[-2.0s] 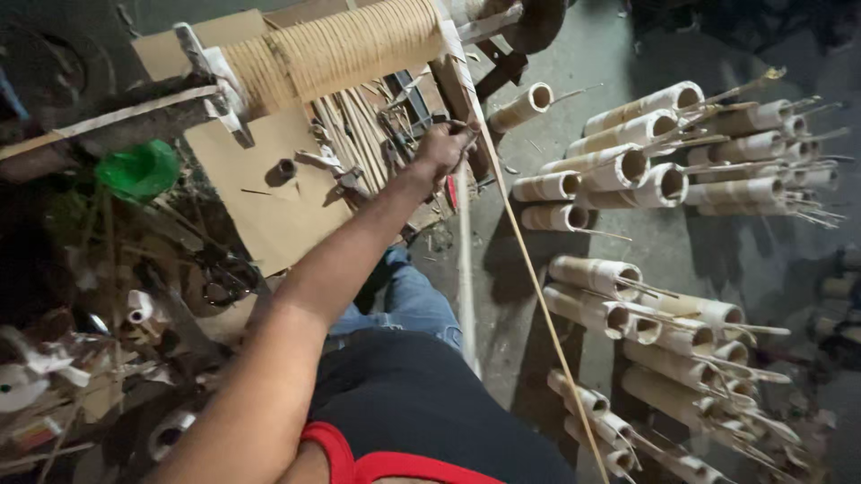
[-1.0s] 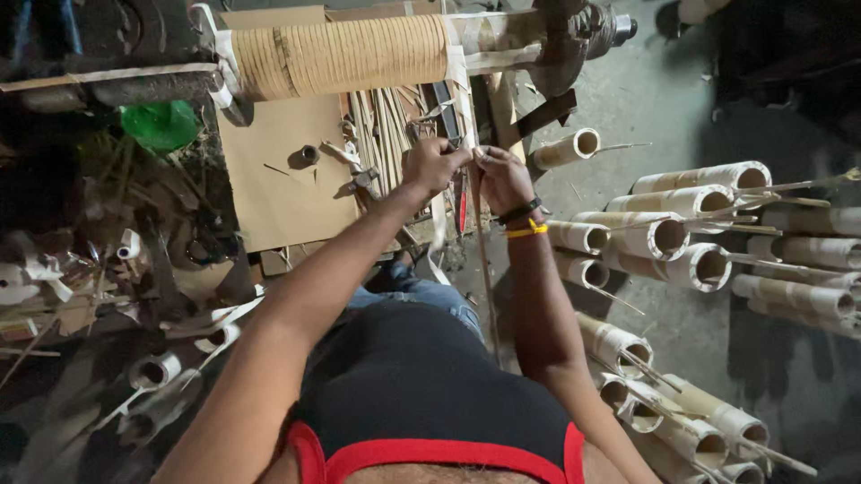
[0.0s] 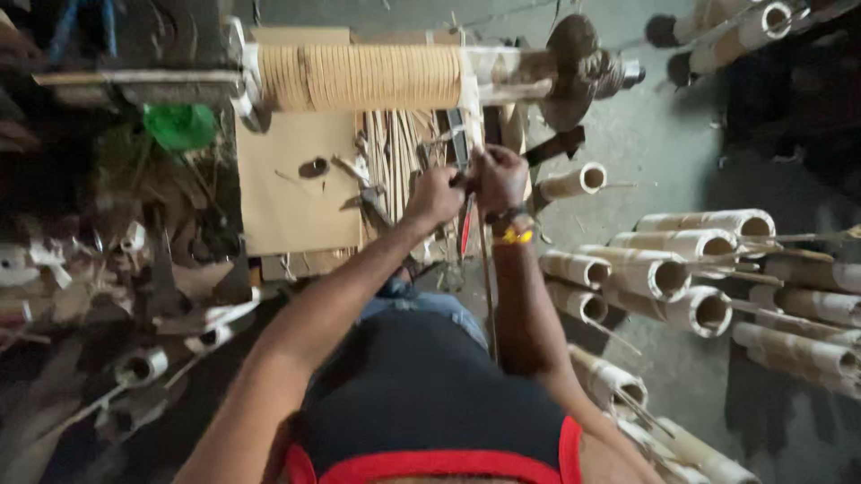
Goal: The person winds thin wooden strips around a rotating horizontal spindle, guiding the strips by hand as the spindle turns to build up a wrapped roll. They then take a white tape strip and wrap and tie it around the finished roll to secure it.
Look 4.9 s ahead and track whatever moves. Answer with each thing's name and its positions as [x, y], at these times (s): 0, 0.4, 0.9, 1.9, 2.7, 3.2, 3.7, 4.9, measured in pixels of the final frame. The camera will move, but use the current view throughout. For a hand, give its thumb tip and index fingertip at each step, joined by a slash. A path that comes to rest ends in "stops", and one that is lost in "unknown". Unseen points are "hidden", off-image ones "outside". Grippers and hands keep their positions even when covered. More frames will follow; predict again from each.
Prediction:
white tape strip: [475, 132] [477, 134] [479, 126] [473, 143] [468, 118] [468, 181] [464, 180] [435, 226]
left hand: [463, 187]/[465, 189] [475, 181]/[470, 183] [477, 187]/[471, 184] [470, 206]/[471, 210] [464, 205]/[461, 218] [478, 205]/[482, 210] [453, 209]/[454, 207] [448, 208]/[451, 207]
right hand: [474, 141]/[473, 145] [481, 138]/[470, 149] [482, 136]/[483, 140] [488, 149]/[471, 153] [472, 119]/[464, 120] [477, 197]/[481, 200] [474, 203]/[481, 203] [462, 187]/[458, 184]

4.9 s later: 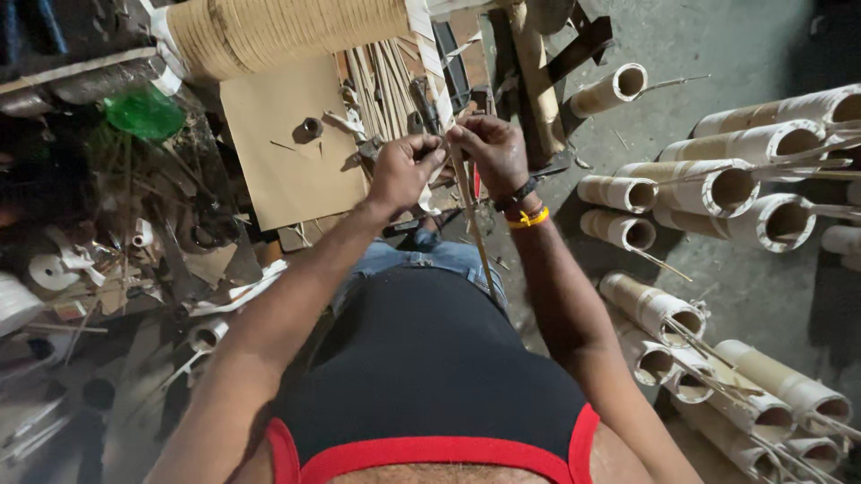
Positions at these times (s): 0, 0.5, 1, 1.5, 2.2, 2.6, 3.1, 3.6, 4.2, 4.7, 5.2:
white tape strip: [433, 175] [427, 185] [433, 201] [494, 210] [494, 168] [504, 278] [520, 221] [485, 254] [441, 197] [453, 216] [529, 217]
left hand: [444, 153]/[448, 151] [419, 220]/[415, 197] [421, 254]/[418, 258] [545, 317]/[525, 309] [442, 120]/[448, 130] [457, 173]/[462, 171] [463, 177]/[459, 179] [463, 173]/[457, 176] [441, 218]/[433, 225] [462, 255]/[445, 257] [601, 317]/[582, 278]
right hand: [455, 127]/[452, 123] [459, 145]/[456, 146] [464, 160]/[458, 141] [441, 167]/[460, 140] [461, 149]/[440, 164] [452, 185]/[446, 211] [597, 223]/[566, 221] [598, 181]/[588, 175] [469, 174]/[467, 170] [472, 189]/[470, 174] [477, 173]/[476, 180]

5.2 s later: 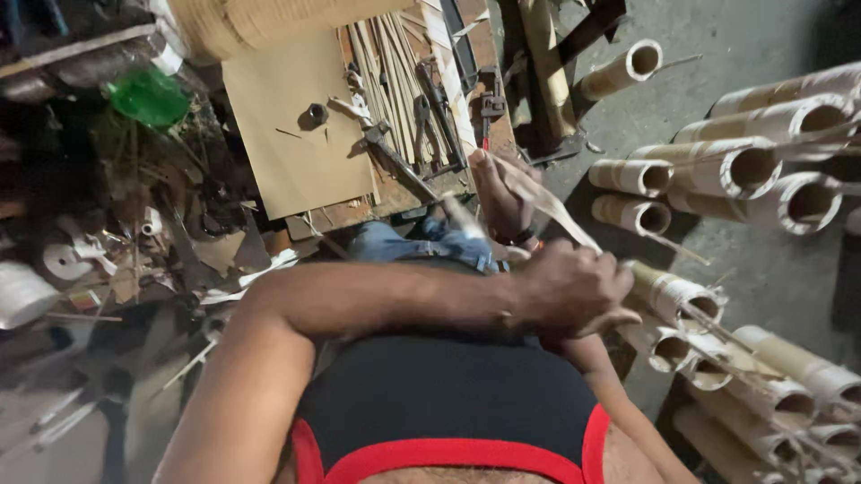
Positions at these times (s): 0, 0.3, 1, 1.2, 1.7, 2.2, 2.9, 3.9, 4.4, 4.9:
white tape strip: [541, 198] [517, 178] [495, 218] [515, 222] [489, 193] [452, 198] [445, 210] [536, 192] [530, 211] [469, 227]
left hand: [616, 299]/[596, 260] [466, 140]/[470, 148] [467, 183]/[460, 187] [467, 182]/[460, 190] [464, 179]/[462, 184] [456, 184]/[444, 191] [429, 255]/[415, 267] [472, 158]/[472, 156] [467, 161]/[470, 162] [474, 190]/[475, 181]
right hand: [486, 155]/[485, 162] [476, 155]/[473, 181] [489, 200]/[471, 202] [594, 220]/[582, 205] [589, 159]/[570, 160] [474, 174]/[473, 169] [479, 187]/[475, 175] [490, 171]/[483, 188] [466, 178]/[456, 191] [455, 213]/[447, 223]

